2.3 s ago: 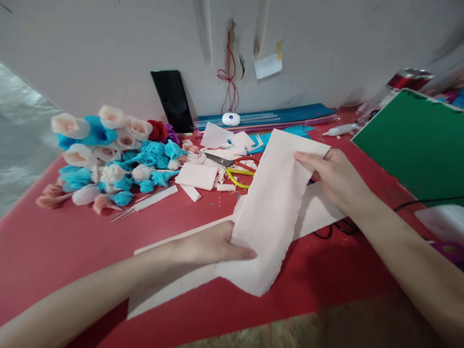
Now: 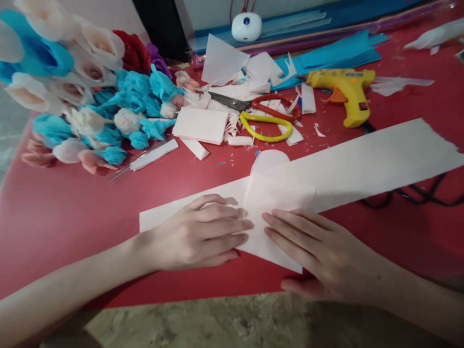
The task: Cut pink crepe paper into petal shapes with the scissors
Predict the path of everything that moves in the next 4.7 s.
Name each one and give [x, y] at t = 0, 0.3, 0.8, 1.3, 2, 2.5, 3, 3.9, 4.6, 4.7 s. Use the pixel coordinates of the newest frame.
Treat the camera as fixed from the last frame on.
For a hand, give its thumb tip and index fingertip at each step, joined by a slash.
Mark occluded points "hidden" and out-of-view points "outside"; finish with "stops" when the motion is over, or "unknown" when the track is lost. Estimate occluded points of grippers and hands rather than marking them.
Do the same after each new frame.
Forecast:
left hand: [239, 249]/[247, 237] [239, 248]/[247, 237] [239, 247]/[246, 237] [236, 246]/[246, 237] [234, 247]/[245, 242] [233, 246]/[245, 241] [232, 243]/[246, 239] [236, 247]/[244, 243] [269, 241]/[286, 234] [267, 239]/[288, 232]
right hand: [281, 272]/[268, 231] [280, 271]/[268, 231] [281, 269]/[266, 232] [282, 270]/[265, 233] [288, 271]/[270, 250] [293, 271]/[272, 253] [290, 270]/[270, 252] [299, 289]/[284, 275] stops

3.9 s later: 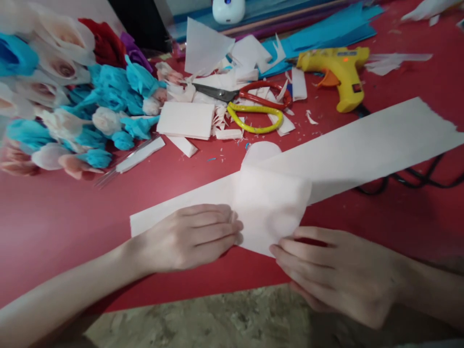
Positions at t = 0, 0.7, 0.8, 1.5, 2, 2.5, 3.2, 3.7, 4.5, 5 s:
short pink crepe paper sheet: [268, 210] [271, 210] [271, 210] [273, 211] [274, 211] [271, 214] [276, 215] [274, 215] [274, 214] [277, 217]
left hand: [229, 244]/[238, 240] [262, 236]/[280, 228] [261, 234]/[282, 225] [265, 228]/[273, 187] [279, 227]/[286, 182] [282, 221]/[314, 193] [273, 215]/[288, 189] [272, 220]/[267, 171] [264, 225]/[277, 201] [264, 229]/[280, 214]
right hand: [295, 282]/[280, 269] [295, 282]/[281, 269] [294, 281]/[282, 270] [296, 282]/[282, 271] [294, 282]/[287, 272] [295, 287]/[288, 275] [314, 205]/[292, 191] [311, 201]/[291, 187] [296, 195]/[295, 175] [304, 185]/[298, 168]

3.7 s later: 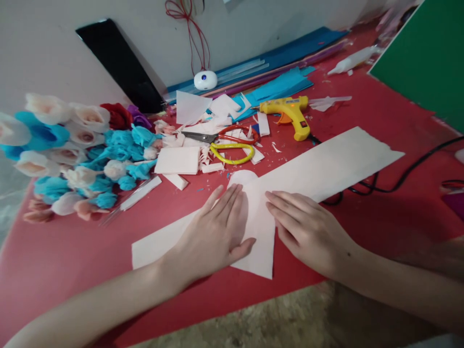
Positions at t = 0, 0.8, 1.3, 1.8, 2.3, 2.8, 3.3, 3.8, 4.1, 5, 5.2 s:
short pink crepe paper sheet: [254, 232] [254, 232] [255, 234] [250, 242] [243, 245] [242, 247] stops
left hand: [253, 237]/[245, 195] [246, 243]/[256, 219] [247, 247]/[259, 231] [236, 266]/[246, 259] [213, 268]/[229, 262] [211, 260]/[224, 259] [212, 262]/[220, 263] [213, 258]/[218, 257] [213, 258]/[222, 257] [211, 262]/[223, 261] [211, 262]/[223, 261]
right hand: [281, 217]/[265, 206] [270, 212]/[266, 195] [270, 204]/[266, 190] [274, 224]/[256, 218] [265, 263]/[250, 260] [266, 261]/[245, 260] [265, 258]/[241, 254] [264, 264]/[240, 262] [263, 267]/[241, 262] stops

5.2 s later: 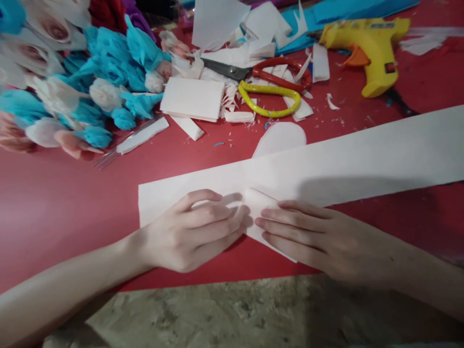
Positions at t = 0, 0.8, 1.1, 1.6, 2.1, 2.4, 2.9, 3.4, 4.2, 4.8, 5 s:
short pink crepe paper sheet: [268, 222] [269, 222] [269, 223] [269, 223] [276, 224] stops
left hand: [230, 230]/[243, 231] [227, 231]/[245, 235] [226, 231]/[244, 236] [235, 237]/[245, 233] [258, 230]/[268, 226] [259, 233]/[276, 224] [257, 231]/[281, 213] [257, 226]/[273, 202] [256, 226]/[271, 207] stops
right hand: [295, 249]/[263, 238] [296, 248]/[262, 237] [298, 249]/[262, 240] [301, 257]/[260, 238] [300, 279]/[275, 240] [314, 250]/[300, 238] [319, 250]/[305, 241] [309, 237]/[286, 217] [310, 246]/[294, 226] [336, 253]/[314, 235] [353, 249]/[328, 240]

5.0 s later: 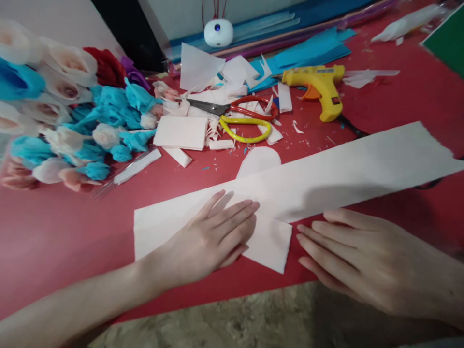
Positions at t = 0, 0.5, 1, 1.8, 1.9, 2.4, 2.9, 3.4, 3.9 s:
short pink crepe paper sheet: [261, 239] [258, 238] [258, 238] [257, 235] [255, 244] [251, 248] [244, 257] [242, 211] [237, 241]
left hand: [242, 242]/[254, 224] [241, 246]/[263, 226] [242, 245]/[252, 217] [244, 240]/[249, 209] [242, 241]/[250, 220] [237, 244]/[240, 240] [227, 237]/[236, 247] [209, 208]/[225, 212] [215, 233]/[242, 236]
right hand: [317, 255]/[304, 249] [287, 250]/[270, 239] [290, 251]/[270, 239] [280, 233]/[265, 220] [278, 234]/[262, 223] [264, 240]/[249, 238] [259, 236]/[264, 254] [273, 210]/[263, 219] [258, 223]/[242, 237]

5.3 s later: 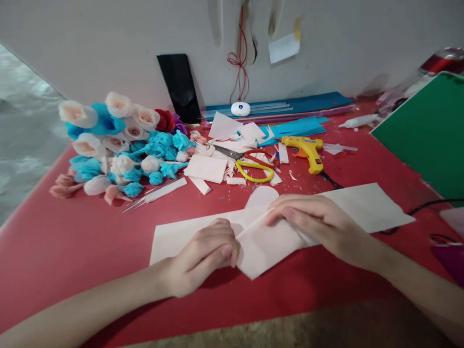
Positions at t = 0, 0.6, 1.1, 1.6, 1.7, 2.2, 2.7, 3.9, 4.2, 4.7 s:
short pink crepe paper sheet: [268, 244] [266, 259] [258, 303] [257, 278] [261, 272] [205, 166] stops
long pink crepe paper strip: [250, 217] [250, 217] [250, 217] [250, 217] [250, 217] [250, 217] [250, 217] [272, 227] [258, 239] [206, 250]
left hand: [232, 247]/[230, 273] [246, 251]/[231, 278] unknown
right hand: [284, 208]/[272, 225] [277, 236]/[273, 254] [287, 282]/[289, 310] [270, 256]/[272, 266] [272, 244]/[278, 256] [217, 161]/[218, 165] [231, 160]/[231, 153] [357, 220]/[331, 209] [365, 211]/[345, 204] [275, 214]/[270, 218]

